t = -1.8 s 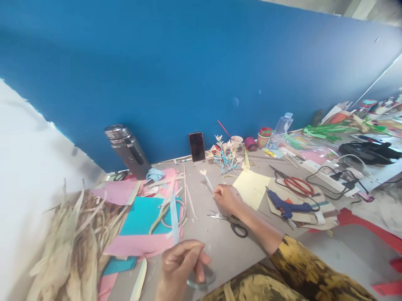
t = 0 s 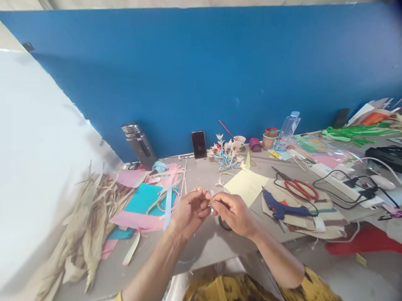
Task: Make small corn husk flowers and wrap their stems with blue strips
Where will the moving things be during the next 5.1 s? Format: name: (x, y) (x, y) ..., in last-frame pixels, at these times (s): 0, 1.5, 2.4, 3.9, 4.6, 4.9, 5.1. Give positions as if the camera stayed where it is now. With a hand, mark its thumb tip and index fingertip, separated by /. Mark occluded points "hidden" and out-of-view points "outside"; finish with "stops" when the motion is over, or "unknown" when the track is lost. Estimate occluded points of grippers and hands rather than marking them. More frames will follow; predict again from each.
corn husk flower with blue-wrapped stem: hidden (185, 166) (204, 176) (206, 169) (207, 170) (204, 169) (208, 172)
left hand: (204, 191)/(202, 194) (191, 177)/(193, 183) (198, 183)/(199, 193) (201, 186)/(199, 200) (199, 190)/(199, 189) (199, 191)/(200, 190) (198, 187)/(199, 194)
right hand: (214, 203)/(211, 211) (200, 182)/(194, 181) (200, 180)/(200, 185) (201, 179)/(198, 183) (201, 177)/(201, 183) (200, 180)/(199, 183) (199, 181)/(198, 182)

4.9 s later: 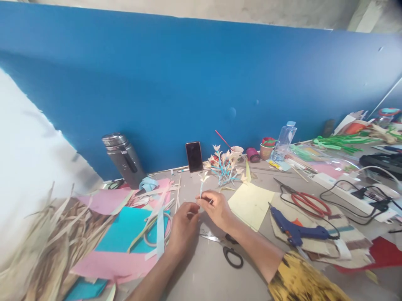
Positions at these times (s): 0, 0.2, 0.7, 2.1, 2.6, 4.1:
corn husk flower with blue-wrapped stem: (202, 186) (208, 190) (209, 189) (196, 192) (198, 191) (193, 205)
right hand: (199, 200)/(198, 204) (198, 202)/(196, 203) (198, 203)/(196, 203) (198, 207)/(196, 209) (198, 206)/(196, 211) (197, 209)/(193, 212)

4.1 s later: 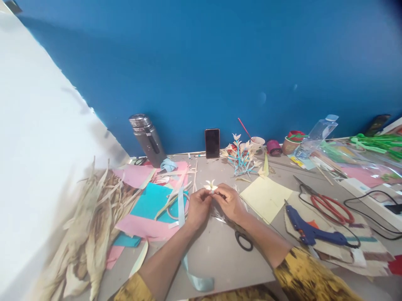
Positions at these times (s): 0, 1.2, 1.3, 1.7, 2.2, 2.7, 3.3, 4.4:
corn husk flower with blue-wrapped stem: (210, 190) (211, 181) (211, 179) (218, 169) (214, 174) (213, 175) (220, 184) (220, 184)
left hand: (212, 198)/(214, 199) (214, 195)/(213, 193) (214, 194)/(213, 193) (209, 194)/(212, 192) (210, 196)/(215, 195) (213, 190)/(212, 202) (219, 198)/(221, 201) (250, 274)/(252, 242)
right hand: (214, 194)/(210, 197) (215, 193)/(212, 194) (214, 194)/(211, 193) (221, 185)/(219, 184) (220, 187)/(218, 184) (222, 184)/(219, 183) (236, 172)/(233, 173) (223, 218)/(205, 225)

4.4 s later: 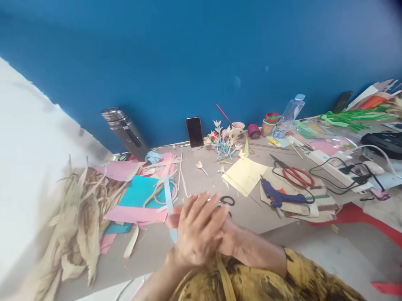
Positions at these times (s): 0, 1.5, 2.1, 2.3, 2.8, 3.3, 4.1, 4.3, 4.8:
corn husk flower with bare wire stem: (225, 179) (218, 191) (220, 168) (220, 166) (208, 165) (213, 171) stops
left hand: (217, 232)/(221, 208) (220, 204)/(222, 204) (212, 190)/(213, 195) (206, 181)/(209, 189) (204, 182)/(206, 188) (157, 187)/(161, 187) (166, 213)/(164, 227) (172, 223)/(167, 233) (170, 207)/(168, 212)
right hand: (198, 195)/(185, 203) (227, 203)/(225, 206) (227, 195)/(226, 197) (224, 185)/(224, 187) (216, 187)/(215, 188) (224, 185)/(223, 185) (226, 187)/(224, 184) (228, 201)/(229, 201) (226, 211)/(232, 211)

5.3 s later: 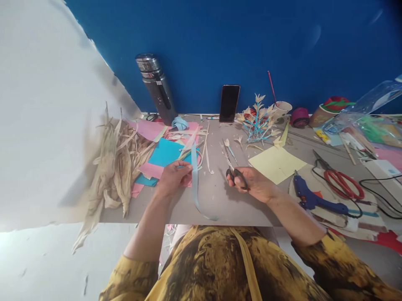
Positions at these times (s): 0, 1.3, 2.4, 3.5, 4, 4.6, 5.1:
black-handled scissors: (233, 171) (202, 179) (196, 167) (215, 188) (229, 196) stops
blue hot glue gun: (312, 200) (312, 200) (312, 200) (312, 200) (312, 200) (312, 200) (303, 190)
long light blue ribbon: (195, 170) (187, 161) (195, 156) stops
short light blue ribbon strip: hidden hidden (177, 184) (196, 174) (227, 176) (234, 183) (251, 190)
left hand: (193, 165)/(189, 167) (191, 174)/(192, 161) (195, 168)/(189, 170) (199, 168)/(191, 168) unknown
right hand: (234, 179)/(229, 180) (204, 186)/(209, 194) (206, 156)/(208, 173) (221, 199)/(222, 191) (228, 176)/(224, 175) (291, 195)/(285, 197) (323, 205)/(307, 187)

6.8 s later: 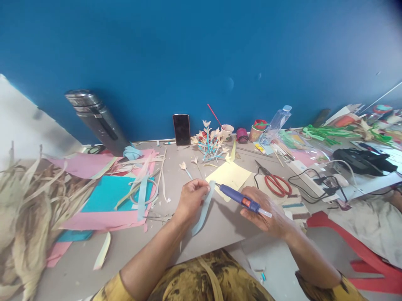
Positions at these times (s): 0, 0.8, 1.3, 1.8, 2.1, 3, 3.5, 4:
corn husk flower with bare wire stem: (199, 170) (199, 170) (199, 170) (199, 170) (199, 170) (194, 185) stops
blue hot glue gun: (242, 199) (243, 197) (257, 191) (258, 197) stops
short light blue ribbon strip: (205, 209) (211, 212) (199, 211) (172, 210) (171, 212) (187, 203) (180, 203) (180, 204)
left hand: (211, 189)/(209, 189) (213, 191)/(210, 191) (200, 187)/(193, 186) (170, 188)/(164, 188) (169, 188)/(164, 189) (191, 184)/(188, 183) (187, 185)/(186, 184) (185, 184)/(184, 183)
right hand: (241, 210)/(243, 206) (241, 208)/(247, 209) (260, 199)/(256, 191) (229, 193)/(229, 194) (211, 191)/(208, 187) (206, 209)/(205, 216) stops

